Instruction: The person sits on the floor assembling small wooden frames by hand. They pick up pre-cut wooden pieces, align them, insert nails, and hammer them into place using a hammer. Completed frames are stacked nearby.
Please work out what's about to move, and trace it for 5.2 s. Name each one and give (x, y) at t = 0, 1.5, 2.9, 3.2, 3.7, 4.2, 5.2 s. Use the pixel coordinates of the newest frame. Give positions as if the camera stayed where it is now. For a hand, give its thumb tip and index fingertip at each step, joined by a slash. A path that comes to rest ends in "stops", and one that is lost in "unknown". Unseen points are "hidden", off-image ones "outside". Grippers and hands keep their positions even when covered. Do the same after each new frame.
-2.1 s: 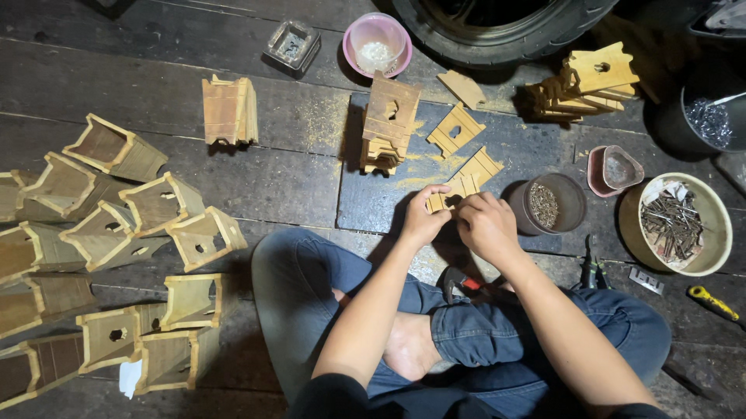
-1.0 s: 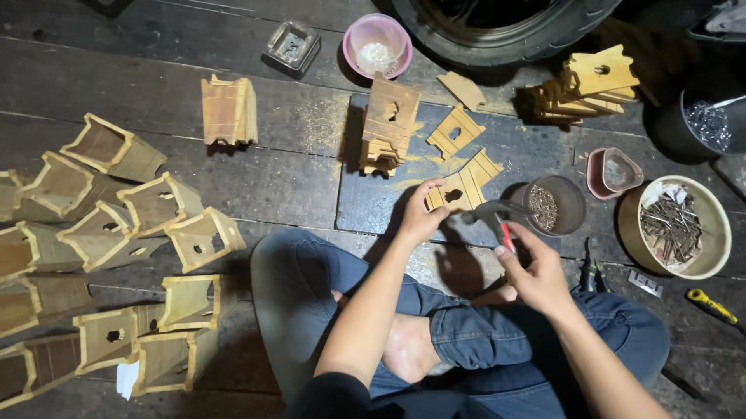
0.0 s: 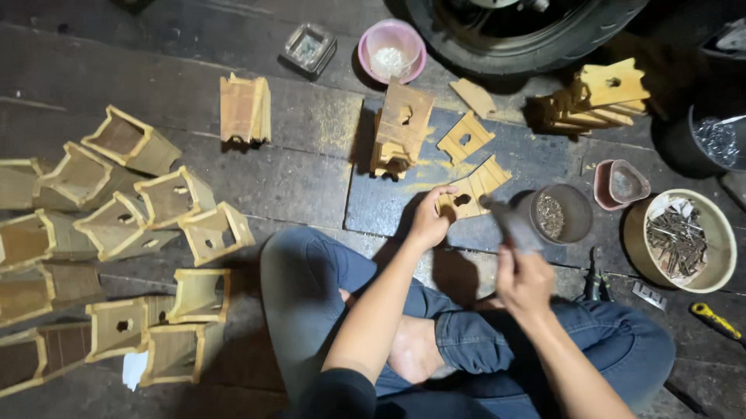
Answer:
claw hammer with red and black handle: (513, 233) (507, 232) (538, 274) stops
partly assembled wooden frame with cutout: (463, 199) (461, 197) (473, 209) (455, 178) (445, 168) (447, 170) (466, 203)
grooved wooden side panel: (490, 175) (490, 175) (490, 175) (490, 175) (488, 178) (473, 206) hidden
left hand: (453, 212)/(456, 189) (460, 208)/(456, 193) (509, 226)/(469, 206) (481, 211)/(444, 182) (474, 198)/(439, 165) (474, 201)/(437, 163) (455, 227)/(469, 185)
right hand: (504, 250)/(504, 252) (502, 247)/(503, 263) (475, 240)/(481, 223) (478, 194)/(485, 186) (469, 204)/(485, 193) (459, 236)/(485, 189) (469, 224)/(484, 201)

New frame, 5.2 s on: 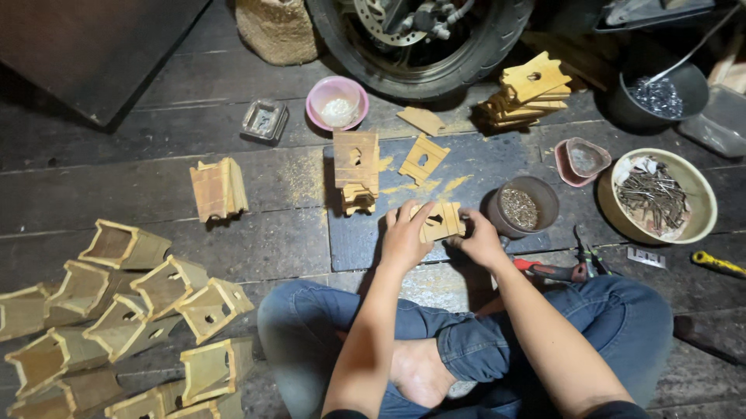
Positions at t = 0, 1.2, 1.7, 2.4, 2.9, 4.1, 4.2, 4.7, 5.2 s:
partly assembled wooden frame with cutout: (437, 221) (426, 206) (427, 208) (425, 206) (428, 206) stops
left hand: (432, 247)/(432, 205) (413, 233)/(387, 198) (415, 226)/(404, 214) (406, 226)/(396, 222) (407, 226)/(398, 228) (406, 225)/(401, 229) (406, 226)/(399, 229) (436, 227)/(436, 216) (436, 222)/(435, 216)
right hand: (447, 240)/(455, 214) (446, 221)/(452, 212) (454, 225)/(455, 218) (457, 222)/(455, 218) stops

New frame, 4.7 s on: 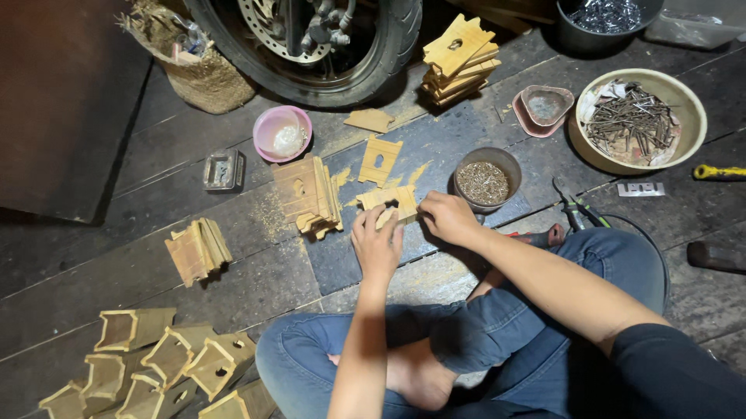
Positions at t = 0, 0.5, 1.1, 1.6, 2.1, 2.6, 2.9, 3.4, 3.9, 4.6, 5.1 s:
right hand: (425, 217)/(426, 217) (426, 215)/(425, 215) (435, 193)/(430, 188) (480, 175)/(483, 171) (480, 177)/(481, 178) (470, 177)/(473, 169) (478, 175)/(475, 167) (423, 203)/(414, 186) (415, 214)/(410, 203) (420, 210)/(411, 197) (423, 214)/(423, 209)

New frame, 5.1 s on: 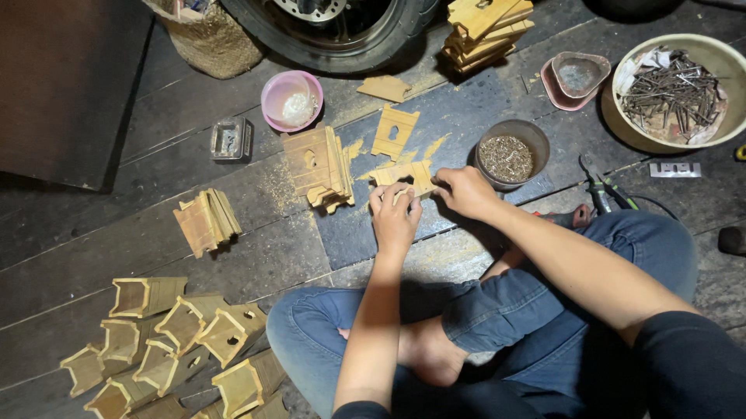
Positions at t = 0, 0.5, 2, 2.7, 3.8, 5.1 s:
claw hammer with red and black handle: (548, 219) (548, 219) (445, 184) (448, 186) (446, 195) (485, 252)
left hand: (414, 200)/(413, 195) (414, 200)/(411, 195) (414, 199)/(412, 194) (414, 197)/(412, 195) (414, 197)/(413, 195) (402, 207)/(390, 205)
right hand: (439, 191)/(439, 186) (460, 208)/(463, 201) (451, 199)/(449, 185) (455, 198)/(451, 185) (451, 206)/(448, 192) (501, 179)/(504, 175)

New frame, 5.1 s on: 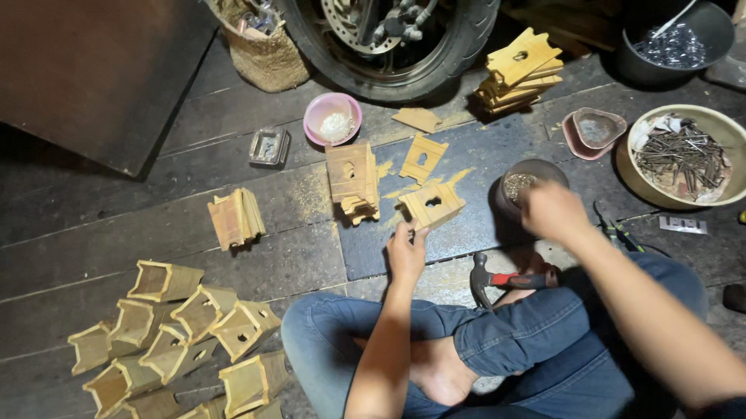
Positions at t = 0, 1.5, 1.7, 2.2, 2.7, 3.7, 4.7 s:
claw hammer with red and black handle: (502, 279) (502, 279) (502, 279) (502, 279) (502, 279) (486, 286) (467, 221)
left hand: (426, 229)/(416, 226) (435, 234)/(423, 235) (434, 232)/(422, 233) (432, 232)/(420, 231) (431, 231)/(420, 231) (431, 229)/(420, 229) (431, 226)/(431, 221)
right hand: (524, 213)/(527, 210) (524, 190)/(522, 184) (526, 189)/(524, 184) (511, 175)/(507, 171) (438, 220)/(436, 220) (495, 295)/(503, 280) (470, 234)/(466, 213)

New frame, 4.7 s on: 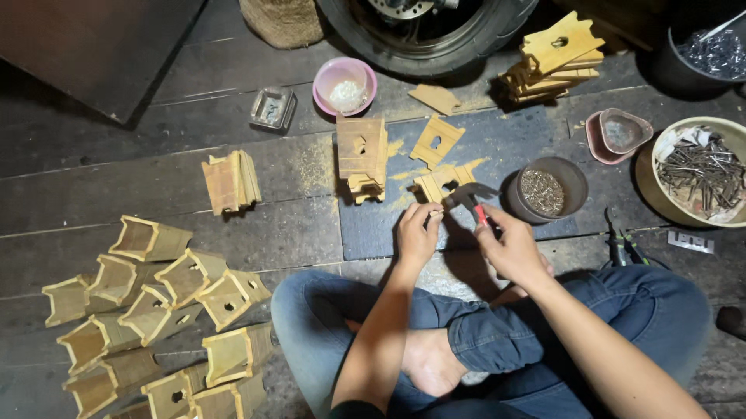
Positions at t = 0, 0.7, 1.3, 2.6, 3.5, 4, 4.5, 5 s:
claw hammer with red and black handle: (479, 213) (468, 214) (466, 222) (489, 212) (482, 280) (492, 283) stops
left hand: (440, 214)/(441, 209) (439, 216)/(427, 214) (440, 217)/(429, 214) (441, 216)/(431, 213) (440, 216)/(430, 211) (443, 216)/(430, 209) (441, 217)/(441, 191) (443, 220)/(442, 191)
right hand: (482, 227)/(480, 205) (468, 233)/(465, 215) (472, 235)/(466, 219) (490, 231)/(484, 213) (492, 295)/(501, 283) (545, 192)/(548, 188) (544, 197)/(546, 194) (544, 186)/(549, 185)

